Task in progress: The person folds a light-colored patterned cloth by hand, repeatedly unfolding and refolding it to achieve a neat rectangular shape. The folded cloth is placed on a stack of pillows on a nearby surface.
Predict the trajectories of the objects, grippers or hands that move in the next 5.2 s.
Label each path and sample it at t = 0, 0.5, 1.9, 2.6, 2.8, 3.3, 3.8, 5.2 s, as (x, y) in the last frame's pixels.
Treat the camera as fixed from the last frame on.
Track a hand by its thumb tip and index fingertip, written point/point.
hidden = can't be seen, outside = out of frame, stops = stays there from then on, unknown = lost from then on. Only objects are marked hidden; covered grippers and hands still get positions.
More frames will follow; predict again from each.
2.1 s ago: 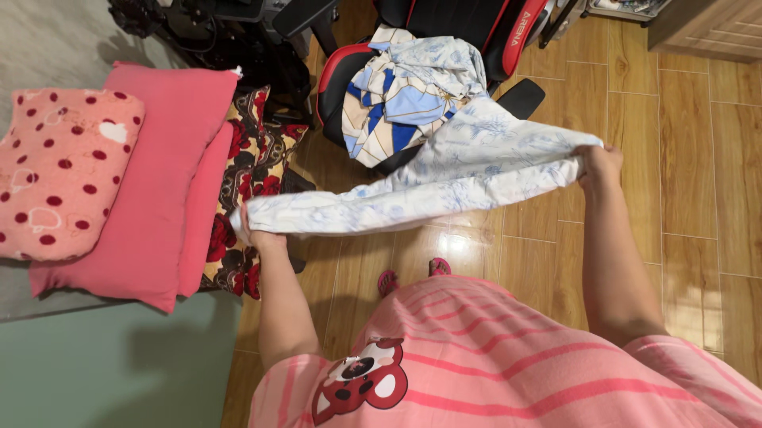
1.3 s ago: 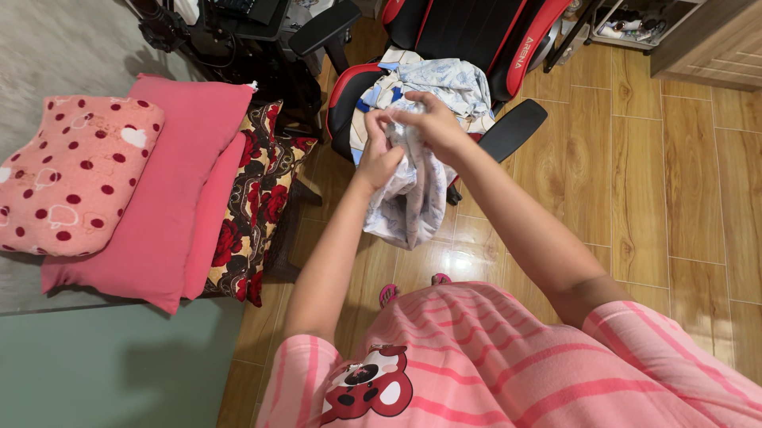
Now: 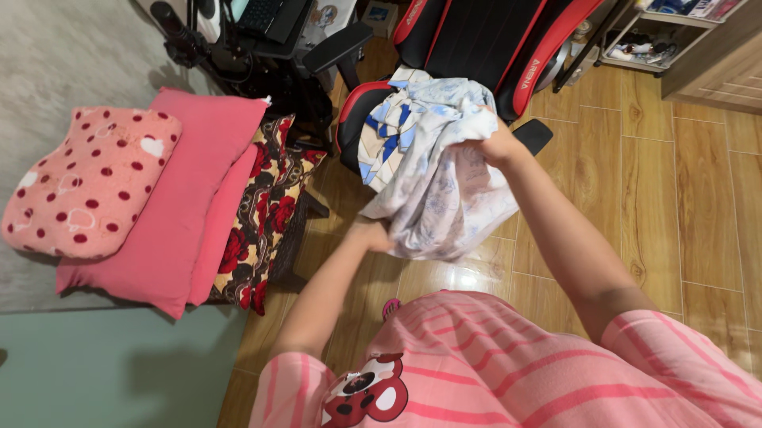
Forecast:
large white cloth with blue flowers: (441, 190) (421, 170) (398, 190) (432, 193) (423, 188) (371, 169) (373, 173) (415, 198)
left hand: (396, 241)/(393, 222) (357, 162)/(342, 165) (343, 147)/(330, 122) (420, 184)/(393, 145) (417, 170)/(389, 123) (346, 148)/(349, 134) (281, 142)/(277, 117) (325, 187)/(325, 176)
right hand: (457, 135)/(451, 122) (499, 132)/(502, 120) (467, 186)/(472, 161) (424, 116)/(419, 110) (413, 114)/(408, 108) (440, 155)/(442, 110) (473, 117)/(476, 110) (485, 170)/(473, 146)

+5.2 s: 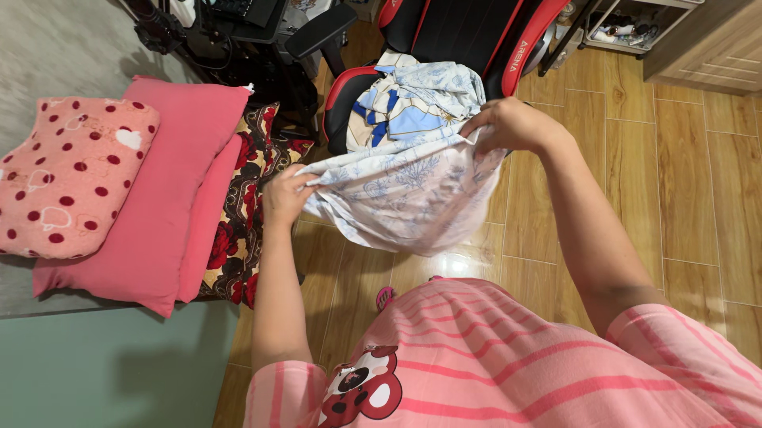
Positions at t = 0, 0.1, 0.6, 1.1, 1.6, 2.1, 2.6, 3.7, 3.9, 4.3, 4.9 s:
large white cloth with blue flowers: (411, 190) (403, 188) (392, 175) (384, 166) (380, 159) (374, 128) (378, 154) (381, 151) (362, 172) (343, 183) (452, 260)
left hand: (319, 186)/(318, 175) (318, 180)/(314, 172) (309, 152)/(302, 150) (310, 138)/(310, 131) (334, 134)/(287, 110) (363, 184)/(360, 176) (360, 172)/(356, 162) (337, 167)/(333, 158) (338, 168)/(336, 159) (347, 164)/(348, 155) (466, 258)/(476, 254)
right hand: (479, 156)/(465, 133) (477, 155)/(463, 135) (484, 133)/(489, 124) (447, 157)/(447, 130) (399, 129)/(390, 127) (324, 125)/(310, 132) (443, 156)/(455, 135) (484, 114)/(481, 128) (487, 121)/(472, 134) (448, 174)/(457, 158) (389, 188)/(391, 168)

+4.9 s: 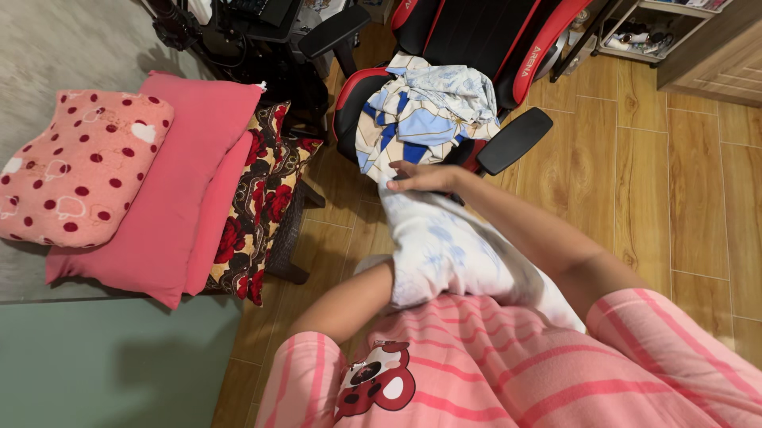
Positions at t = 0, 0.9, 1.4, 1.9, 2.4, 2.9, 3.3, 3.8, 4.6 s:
large white cloth with blue flowers: (452, 256) (460, 289) (460, 287) (407, 177) (416, 178) (414, 168) (401, 171) (374, 159) (202, 116)
left hand: (467, 254)/(477, 250) (471, 270)/(484, 268) (475, 255)/(488, 255) (438, 173)/(456, 172) (397, 146)/(383, 113) (388, 129)/(389, 124) (386, 162)/(371, 143) (342, 197)/(319, 205) (203, 128)/(178, 115)
right hand: (389, 183)/(391, 164) (396, 286)/(392, 289) (396, 241)/(389, 243) (438, 143)/(438, 137) (428, 126)/(425, 117) (442, 145)/(436, 128) (414, 126)/(412, 117) (388, 53)/(384, 59) (190, 108)/(198, 75)

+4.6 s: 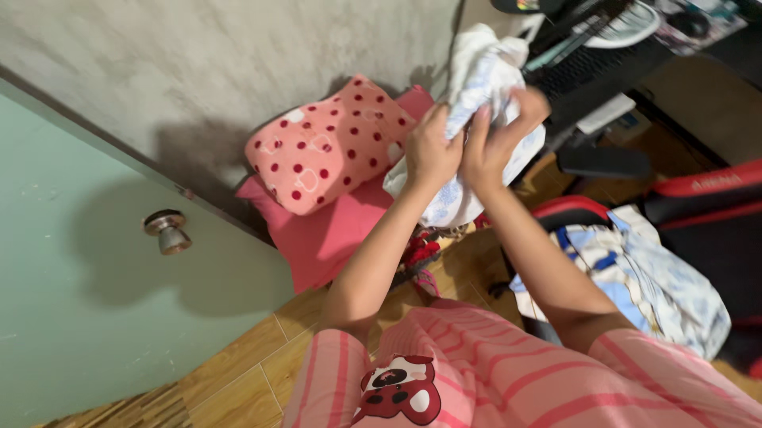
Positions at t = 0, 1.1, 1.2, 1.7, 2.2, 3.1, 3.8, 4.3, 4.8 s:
large white cloth with blue flowers: (476, 113) (313, 145) (317, 150) (338, 170) (339, 180) (327, 172) (281, 114) (325, 180) (328, 179)
left hand: (461, 122)/(450, 105) (198, 184)/(197, 191) (212, 186)/(206, 197) (263, 193)/(222, 177) (319, 156)/(289, 139) (205, 170)/(191, 180) (136, 135)/(117, 125) (241, 182)/(197, 184) (304, 158)/(280, 144)
right hand: (482, 104)/(511, 85) (392, 45)/(396, 38) (392, 68)/(401, 60) (404, 96)/(401, 71) (333, 140)/(340, 110) (359, 76)/(369, 74) (381, 13)/(376, 19) (367, 111)/(374, 84) (349, 138)/(355, 112)

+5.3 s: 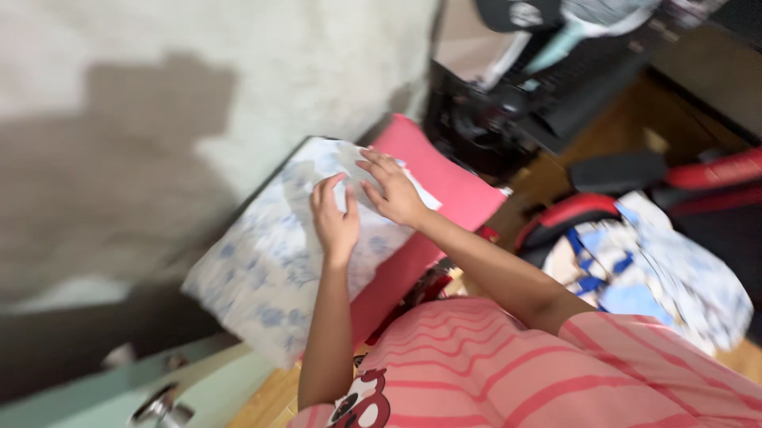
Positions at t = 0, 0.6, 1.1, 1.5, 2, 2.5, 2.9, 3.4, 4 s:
small blue floral pillowcase: (697, 279) (697, 279) (697, 279) (697, 279) outside outside outside outside outside
blue and cream geometric sheet: (607, 273) (607, 273) (607, 273) (607, 273) (607, 273) (640, 234) (610, 263) stops
left hand: (351, 192)/(343, 178) (604, 201)/(606, 196) (663, 228)/(664, 226) (660, 217)/(659, 211) (679, 198)/(693, 180) (719, 152)/(715, 149) outside (738, 89)/(738, 85) (689, 132)/(717, 107)
right hand: (367, 187)/(361, 164) (598, 204)/(593, 196) (663, 230)/(655, 226) (694, 224)/(704, 225) (704, 192)/(705, 195) outside (752, 151)/outside outside outside

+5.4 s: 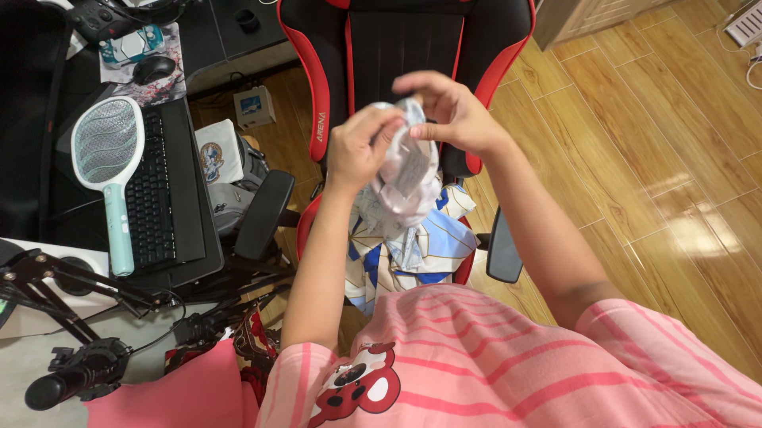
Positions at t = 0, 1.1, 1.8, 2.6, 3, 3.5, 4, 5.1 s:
small blue floral pillowcase: (405, 166) (399, 171) (397, 168) (382, 184) (375, 183) (376, 171) (384, 170) (393, 177)
left hand: (397, 119)/(394, 112) (349, 166)/(332, 154) (391, 173)/(360, 121) (373, 160)/(329, 132) (314, 162)/(305, 162) (300, 137)/(286, 132) (301, 147)/(299, 138) (290, 128)/(276, 131)
right hand: (412, 138)/(408, 94) (487, 126)/(487, 125) (455, 151)/(448, 151) (398, 227)/(405, 211) (432, 175)/(441, 172) (464, 144)/(474, 140) (489, 114)/(495, 104) (470, 120)/(468, 114)

